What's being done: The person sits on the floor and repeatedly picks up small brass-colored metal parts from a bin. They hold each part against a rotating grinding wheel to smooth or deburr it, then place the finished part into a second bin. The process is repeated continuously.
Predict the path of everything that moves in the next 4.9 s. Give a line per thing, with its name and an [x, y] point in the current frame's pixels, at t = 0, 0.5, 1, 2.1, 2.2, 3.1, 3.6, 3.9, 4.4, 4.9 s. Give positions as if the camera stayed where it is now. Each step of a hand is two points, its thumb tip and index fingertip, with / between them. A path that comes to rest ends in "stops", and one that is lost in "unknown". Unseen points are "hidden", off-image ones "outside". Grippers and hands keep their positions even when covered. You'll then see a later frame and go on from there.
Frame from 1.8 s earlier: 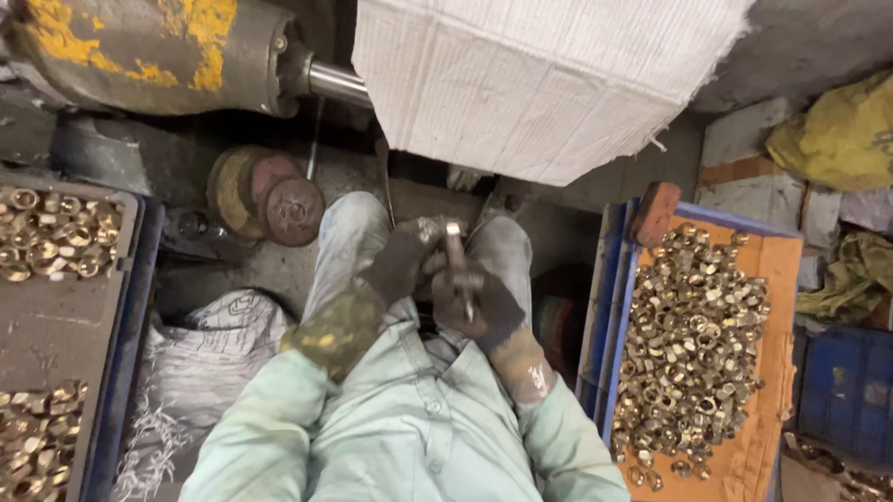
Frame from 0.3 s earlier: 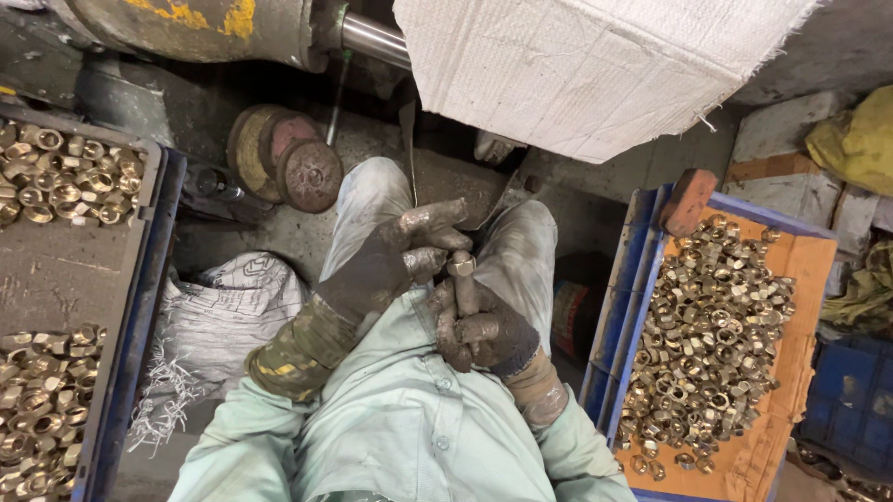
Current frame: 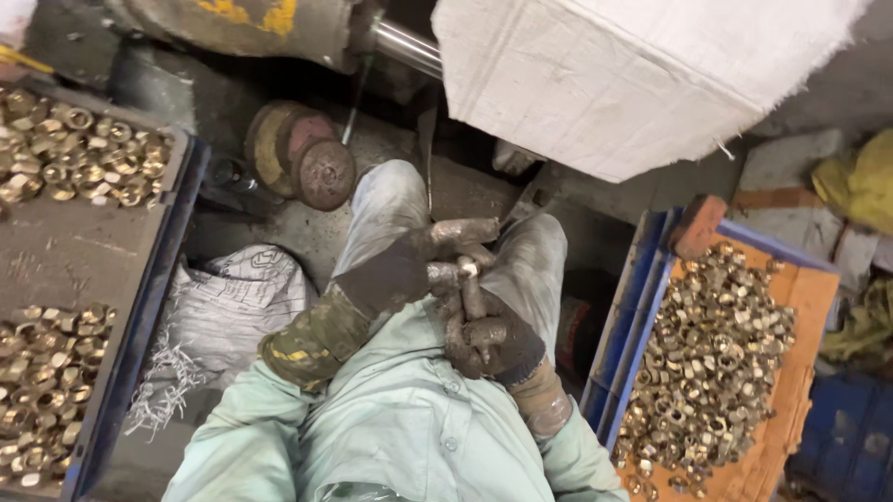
short rod-shaped holder tool: [474, 307] [414, 306] [374, 295] [459, 302] [474, 304] [467, 303] [473, 319] [476, 325] [475, 319] [474, 260]
reddish-brown polishing compound bar: [699, 226] [699, 226] [699, 226] [699, 226] [699, 226] [699, 226] [699, 226] [702, 230] [658, 249] [494, 212]
brass hex nut: [467, 266] [378, 275] hidden hidden hidden hidden hidden hidden hidden hidden
brass hex nut: hidden hidden hidden [352, 250] [377, 261] [447, 281] [480, 288] [486, 298] [484, 288] [472, 222]
left hand: [463, 276]/[488, 228] [371, 268]/[385, 231] [114, 272]/[79, 259] [323, 241]/[349, 202] [368, 249]/[376, 201] [450, 291]/[490, 244] [490, 284]/[508, 279] [484, 287]/[506, 287] [486, 280]/[499, 285] [468, 239]/[484, 208]
right hand: [467, 311]/[455, 298] [412, 313]/[391, 310] [369, 310]/[359, 306] [453, 321]/[432, 307] [468, 325]/[450, 308] [460, 333]/[466, 312] [479, 343]/[478, 322] [692, 231]/[724, 245] [637, 251]/[655, 247] [481, 223]/[486, 207]

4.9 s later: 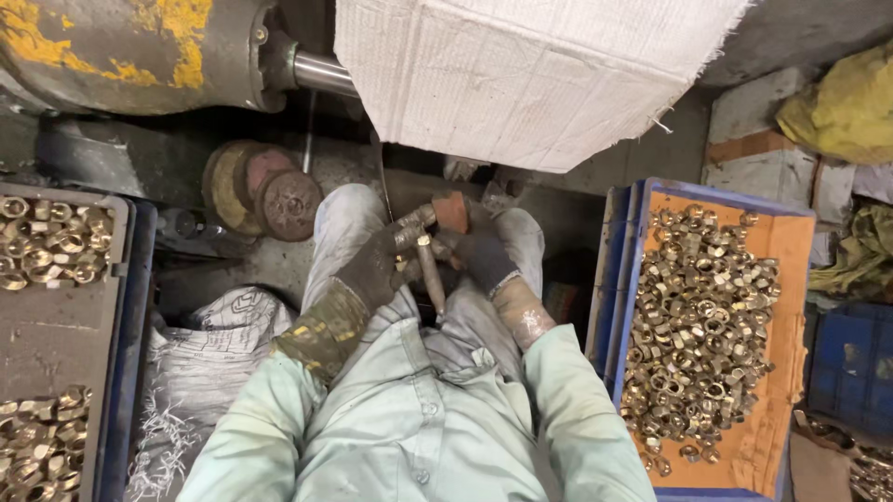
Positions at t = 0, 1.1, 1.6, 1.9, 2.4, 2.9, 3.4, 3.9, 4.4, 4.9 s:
short rod-shaped holder tool: [433, 279] [447, 294] [469, 288] [474, 297] [459, 279] [448, 225] [453, 216] [448, 221] [451, 216] [450, 213]
reddish-brown polishing compound bar: [451, 220] [670, 200] [660, 204] stops
brass hex nut: [423, 241] [442, 261] [460, 258] [477, 256] [461, 231] [443, 187] hidden hidden hidden hidden
left hand: [422, 259]/[433, 223] [441, 262]/[456, 233] [458, 265]/[475, 231] [417, 234]/[442, 212] [454, 227]/[474, 230] [431, 184]/[441, 198] [438, 196]/[449, 206] [429, 195]/[443, 203] stops
right hand: [439, 235]/[443, 216] [639, 202]/[684, 198] [472, 318]/[474, 267] [462, 327]/[450, 290] [454, 288]/[434, 274] [433, 209]/[430, 207] [432, 187]/[436, 178] [430, 205]/[427, 210] [440, 203]/[446, 211] [433, 197]/[432, 200]

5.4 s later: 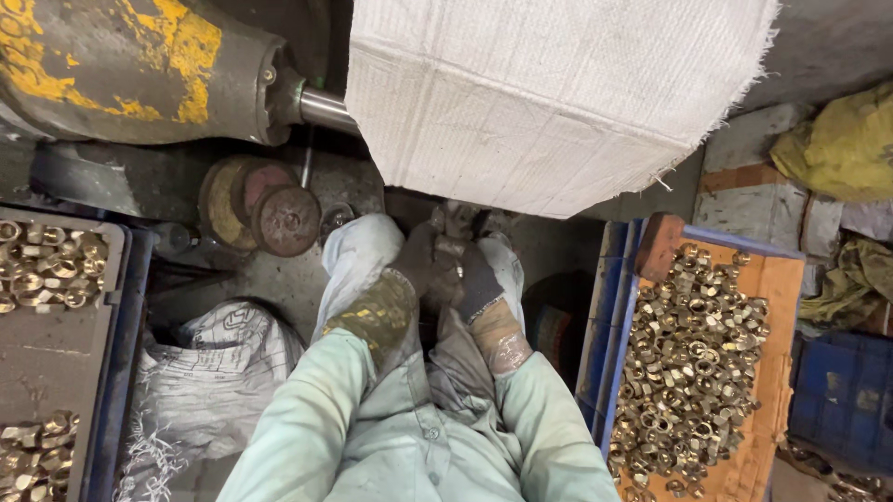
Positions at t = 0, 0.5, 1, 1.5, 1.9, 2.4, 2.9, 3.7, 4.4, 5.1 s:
left hand: [435, 232]/[448, 241] [431, 226]/[447, 231] [436, 226]/[449, 244] [433, 212]/[447, 229] [434, 220]/[442, 251] [437, 214]/[452, 229] [436, 224]/[440, 256] [441, 222]/[447, 257] [440, 222]/[439, 243] [439, 230]/[453, 244]
right hand: [431, 273]/[436, 245] [435, 242]/[431, 241] [448, 245]/[437, 238] [441, 252]/[438, 240] [448, 248]/[449, 252] [437, 257]/[439, 247] [445, 248]/[453, 257] [446, 249]/[455, 257] [448, 248]/[452, 255] [458, 246]/[467, 266]

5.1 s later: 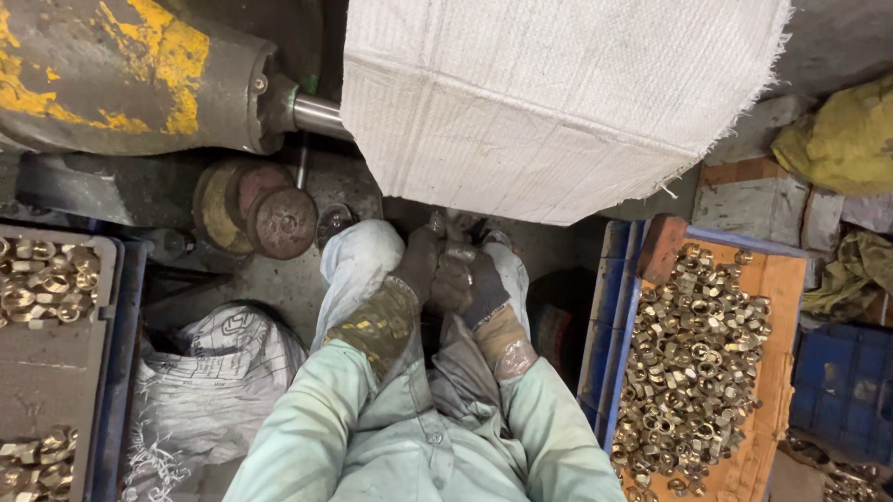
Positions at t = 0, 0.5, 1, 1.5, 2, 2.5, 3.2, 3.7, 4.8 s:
short rod-shaped holder tool: [463, 255] [458, 321] [452, 388] [450, 278] [452, 261] [455, 255] [458, 384] [457, 381] [455, 262]
brass hex nut: hidden [455, 271] [449, 343] [441, 235] hidden hidden [451, 349] [449, 347] hidden
left hand: [437, 230]/[451, 245] [442, 266]/[465, 265] [436, 341]/[465, 326] [431, 233]/[446, 254] [431, 219]/[444, 236] [447, 224]/[441, 249] [440, 354]/[466, 333] [437, 357]/[463, 336] [434, 224]/[442, 234]
right hand: [456, 248]/[465, 268] [451, 325]/[434, 316] [422, 419]/[410, 394] [425, 278]/[426, 269] [442, 251]/[436, 240] [455, 232]/[453, 246] [452, 416]/[423, 377] [440, 404]/[416, 379] [448, 250]/[446, 247]

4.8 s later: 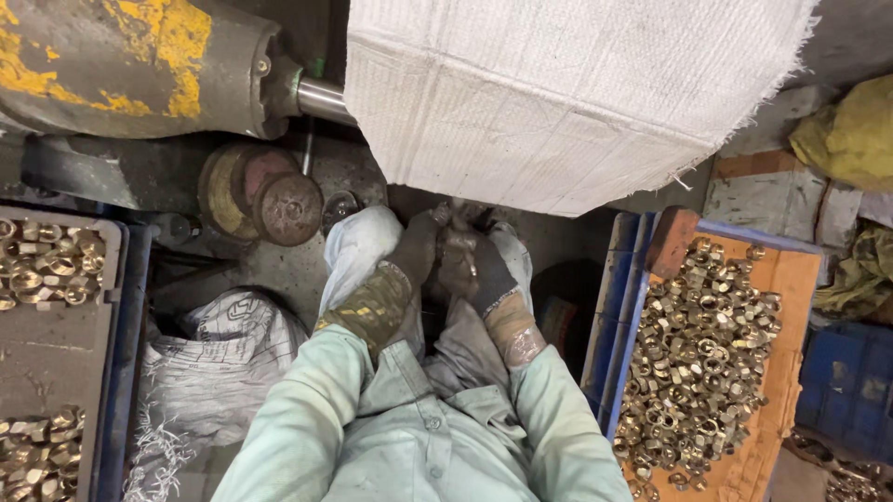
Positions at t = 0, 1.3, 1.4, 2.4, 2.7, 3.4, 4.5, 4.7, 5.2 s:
short rod-shaped holder tool: [466, 248] [458, 373] [452, 374] [394, 328] [393, 332] [435, 368] [439, 350] [443, 374] [444, 368]
reddish-brown polishing compound bar: [673, 241] [673, 241] [673, 241] [673, 241] [673, 241] [673, 241] [673, 241] [673, 241] [667, 224]
brass hex nut: hidden hidden hidden hidden hidden [327, 307] [430, 320] [442, 344] [449, 335]
left hand: [445, 211]/[453, 220] [432, 367]/[457, 298] [425, 359]/[450, 295] outside outside [312, 308]/[341, 271] [439, 317]/[459, 286] [455, 342]/[476, 327] [448, 328]/[467, 314]
right hand: [459, 235]/[457, 232] [453, 400]/[432, 379] [432, 410]/[436, 405] [383, 339]/[367, 316] [382, 342]/[363, 311] [422, 401]/[407, 371] [406, 368]/[420, 367] [445, 406]/[451, 379] [641, 223]/[688, 230]

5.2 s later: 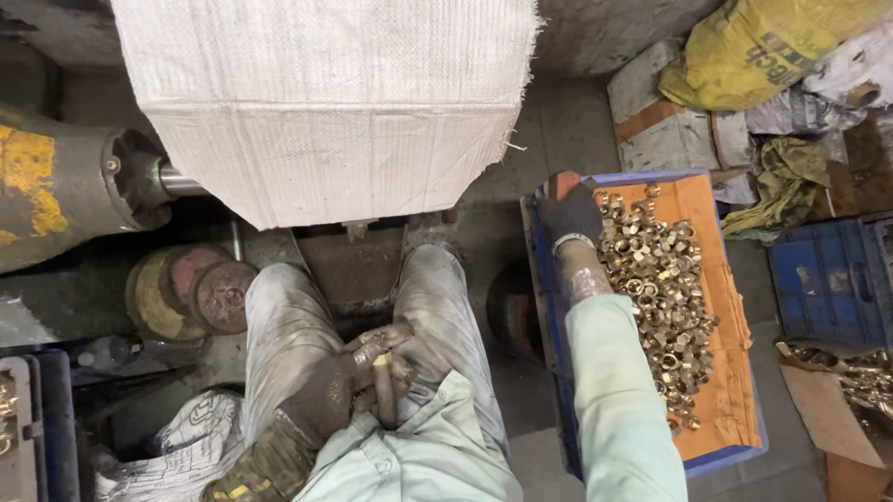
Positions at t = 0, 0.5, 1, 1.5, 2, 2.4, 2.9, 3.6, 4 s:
short rod-shaped holder tool: [385, 393] [376, 357] [355, 326] [367, 331] [374, 343] [372, 333] [368, 342] [382, 304] [381, 280]
reddish-brown polishing compound bar: [565, 188] [448, 275] [364, 290] [390, 289] [575, 189] [565, 200] stops
brass hex nut: [381, 360] [354, 320] [330, 297] [343, 296] [359, 305] [346, 301] [342, 317] [367, 263] hidden
left hand: [376, 353]/[395, 334] [342, 309]/[359, 284] [321, 288]/[327, 267] [331, 286]/[349, 264] [351, 298]/[368, 283] [333, 299]/[343, 271] [334, 304]/[357, 279] [356, 264]/[378, 269] [352, 248]/[364, 249]
right hand: [542, 195]/[586, 187] [436, 288]/[453, 241] [359, 289]/[349, 267] [378, 296]/[379, 262] [548, 195]/[593, 184] [465, 289]/[473, 271] [380, 365]/[368, 357] [368, 305]/[364, 308] [365, 272]/[371, 277]

